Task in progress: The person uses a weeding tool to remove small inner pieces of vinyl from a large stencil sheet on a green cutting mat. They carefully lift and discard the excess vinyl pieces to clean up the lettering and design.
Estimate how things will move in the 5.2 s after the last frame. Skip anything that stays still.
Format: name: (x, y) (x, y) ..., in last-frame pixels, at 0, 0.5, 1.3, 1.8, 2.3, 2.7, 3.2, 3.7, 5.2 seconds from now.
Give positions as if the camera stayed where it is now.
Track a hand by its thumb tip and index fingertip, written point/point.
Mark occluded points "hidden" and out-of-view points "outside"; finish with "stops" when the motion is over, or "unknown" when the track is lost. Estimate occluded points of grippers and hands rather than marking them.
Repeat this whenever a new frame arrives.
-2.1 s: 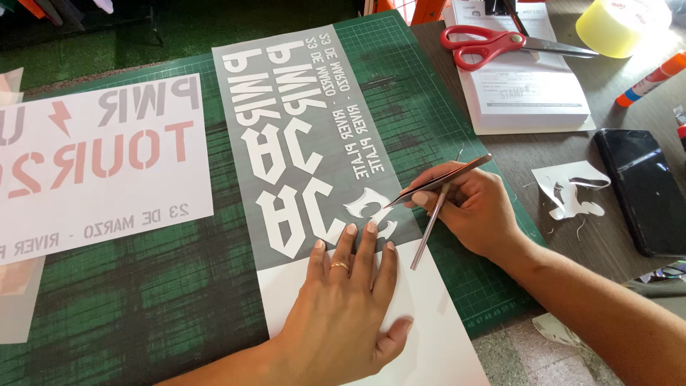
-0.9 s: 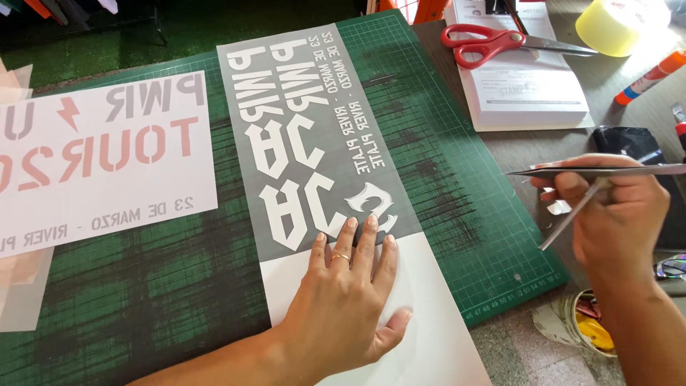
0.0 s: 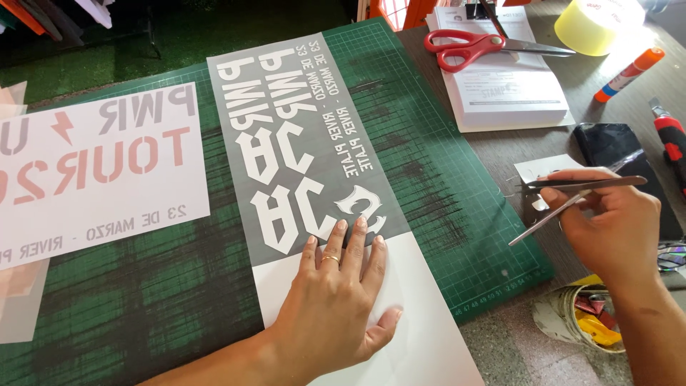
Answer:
metal tweezers: (587, 183) (609, 183) (530, 166) (497, 194) stops
metal weeding pick: (563, 208) (582, 205) (561, 207) (544, 234) (591, 286) (504, 249) (469, 251) (459, 252) (465, 253)
left hand: (396, 310)/(380, 243) (403, 301)/(376, 232) (341, 232)/(300, 191) (328, 223)/(310, 211) (385, 314)/(335, 326) (392, 314)/(335, 328) (379, 269)/(367, 249) (376, 274)/(366, 237) (374, 273)/(365, 235)
right hand: (548, 192)/(553, 181) (564, 180)/(576, 170) (552, 183)/(546, 170) (508, 207)/(516, 199) (578, 238)/(525, 207) (457, 242)/(464, 225) (411, 231)/(433, 238) (406, 234)/(425, 240) (411, 230)/(430, 243)

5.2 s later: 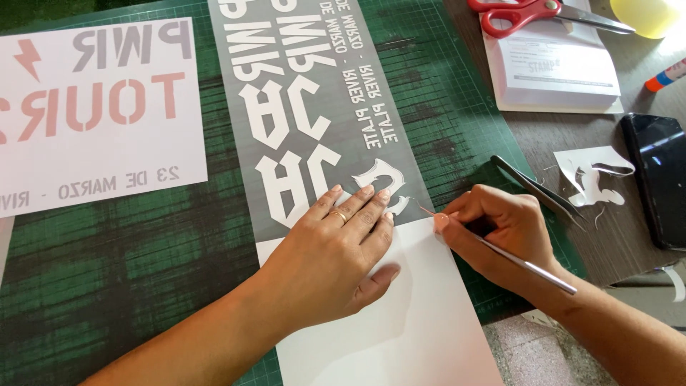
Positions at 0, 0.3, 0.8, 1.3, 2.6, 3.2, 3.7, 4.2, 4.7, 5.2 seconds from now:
metal weeding pick: (502, 252) (505, 250) (496, 258) (501, 252) (520, 253) (507, 294) (501, 223) stops
left hand: (394, 265)/(387, 221) (395, 267)/(387, 222) (395, 267)/(387, 221) (395, 267)/(388, 223) (394, 266)/(388, 221) (389, 254)/(392, 258) (387, 244)/(388, 244) (381, 242)/(384, 245) (376, 239)/(383, 243) (374, 239)/(381, 243)
right hand: (439, 219)/(460, 237) (440, 217)/(451, 229) (434, 224)/(461, 239) (438, 220)/(449, 231) (455, 220)/(480, 236) (431, 276)/(461, 280) (434, 211)/(451, 214) (433, 213)/(449, 217) (435, 213)/(451, 217) (437, 213)/(455, 217)

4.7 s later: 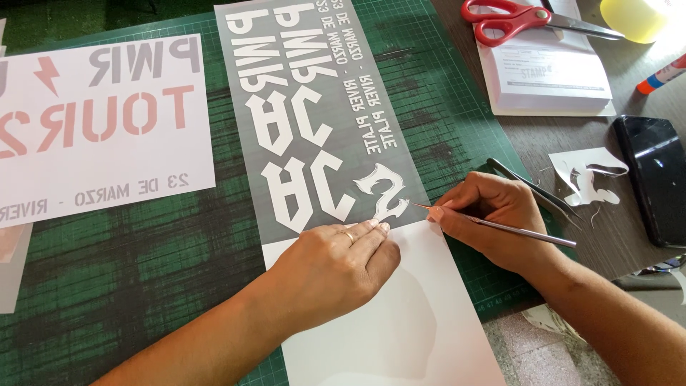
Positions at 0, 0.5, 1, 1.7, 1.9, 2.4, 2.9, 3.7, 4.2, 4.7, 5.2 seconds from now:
metal tweezers: (534, 189) (534, 189) (534, 189) (526, 186) (529, 157) (470, 186) (470, 185) (470, 186) (474, 183) (533, 138) (530, 152)
metal weeding pick: (495, 225) (498, 225) (500, 225) (561, 229) (548, 210) (472, 214) (471, 211) (472, 212) (479, 215) (558, 171) (587, 161)
left hand: (376, 241)/(382, 245) (374, 241)/(380, 245) (376, 240)/(382, 244) (374, 242)/(384, 243) (370, 238)/(381, 245) (370, 241)/(377, 246) (372, 241)/(378, 245) (370, 241)/(377, 246) (372, 241)/(377, 247) (370, 241)/(381, 247) (318, 189)/(334, 197)
right hand: (432, 215)/(448, 218) (434, 215)/(452, 219) (434, 215)/(454, 219) (531, 205)/(539, 183) (540, 179)/(542, 161) (439, 203)/(452, 187) (443, 200)/(453, 187) (443, 200)/(454, 188) (449, 198)/(459, 186) (538, 156)/(527, 146) (540, 150)/(507, 151)

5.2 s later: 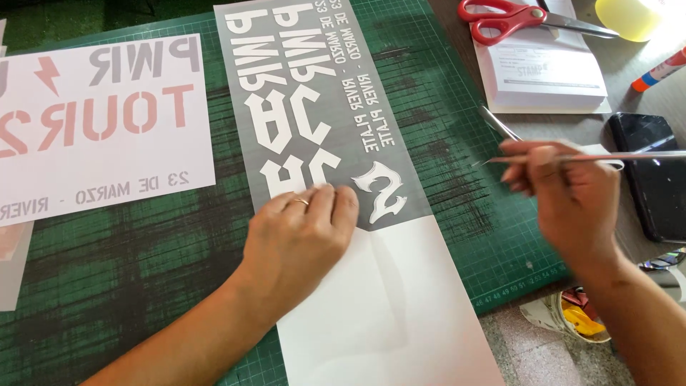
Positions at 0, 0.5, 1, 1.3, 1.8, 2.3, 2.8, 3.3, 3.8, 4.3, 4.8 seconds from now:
metal tweezers: (508, 133) (508, 133) (508, 133) (508, 133) (508, 133) (508, 133) (508, 133) (521, 148) (521, 163) (471, 211) (470, 214)
metal weeding pick: (584, 158) (506, 246) (493, 246) (491, 246) (489, 250) (499, 235) (504, 240) (551, 175) (552, 202) (490, 230) (488, 233)
left hand: (318, 186)/(333, 194) (293, 167)/(289, 198) (405, 273)/(383, 201) (401, 268)/(380, 203) (399, 260)/(380, 199) stops
right hand: (537, 147)/(505, 148) (436, 223)/(453, 228) (426, 225)/(444, 228) (425, 225)/(441, 229) (423, 224)/(449, 232) (428, 218)/(442, 222) (440, 202)/(446, 203) (535, 160)/(538, 138) (499, 181)/(486, 177) (442, 209)/(450, 204) (438, 211)/(447, 209)

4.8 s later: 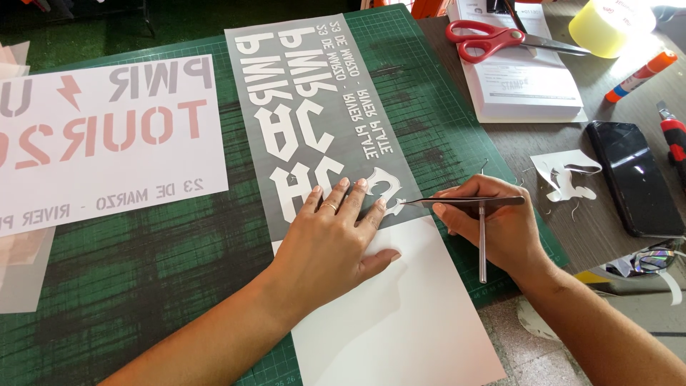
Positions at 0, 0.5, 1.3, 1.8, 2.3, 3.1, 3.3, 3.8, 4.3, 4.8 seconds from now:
metal tweezers: (465, 200) (471, 197) (482, 190) (509, 165) (600, 147) (641, 178) (633, 181) (645, 184) outside outside
metal weeding pick: (482, 227) (492, 224) (503, 220) (534, 195) (619, 182) (635, 200) (628, 204) (642, 206) (680, 222) outside
left hand: (397, 255)/(381, 201) (398, 254)/(380, 202) (397, 256)/(354, 180) (398, 259)/(353, 186) (398, 258)/(353, 189) (397, 258)/(352, 191) (398, 259)/(352, 192) (411, 241)/(386, 185) (591, 195)/(569, 196) (554, 161)/(563, 169)
right hand: (436, 208)/(443, 207) (442, 204)/(450, 205) (451, 195)/(462, 197) (481, 167)/(493, 171) (558, 144)/(580, 153) (601, 178)/(616, 170) (598, 184)/(609, 173) (601, 184)/(611, 185) (631, 195)/(641, 201) outside

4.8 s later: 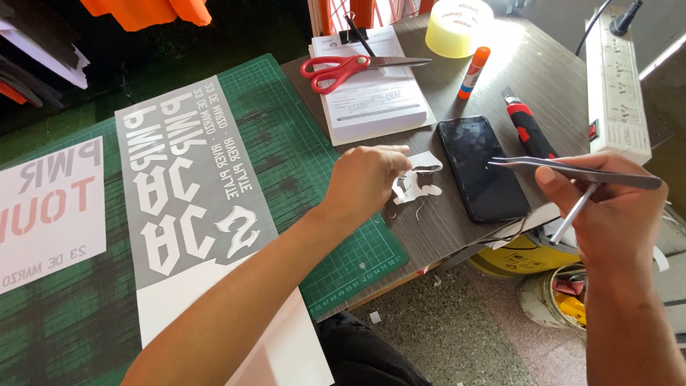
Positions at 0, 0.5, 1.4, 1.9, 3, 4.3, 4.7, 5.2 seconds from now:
metal tweezers: (577, 172) (581, 178) (555, 178) (483, 163) (345, 163) (274, 171) stops
metal weeding pick: (580, 207) (582, 212) (564, 230) (504, 206) (357, 179) (301, 217) (296, 230) (336, 202)
left hand: (398, 167)/(410, 172) (375, 183)/(421, 165) (434, 175)/(425, 137) (429, 167)/(415, 130) (190, 252)/(190, 216) (228, 291)/(204, 239) stops
right hand: (540, 170)/(554, 169) (540, 176)/(559, 173) (517, 190)/(531, 178) (430, 184)/(467, 182) (352, 174)/(346, 161) (261, 219)/(271, 221) (254, 229)/(270, 234) (303, 166)/(300, 152)

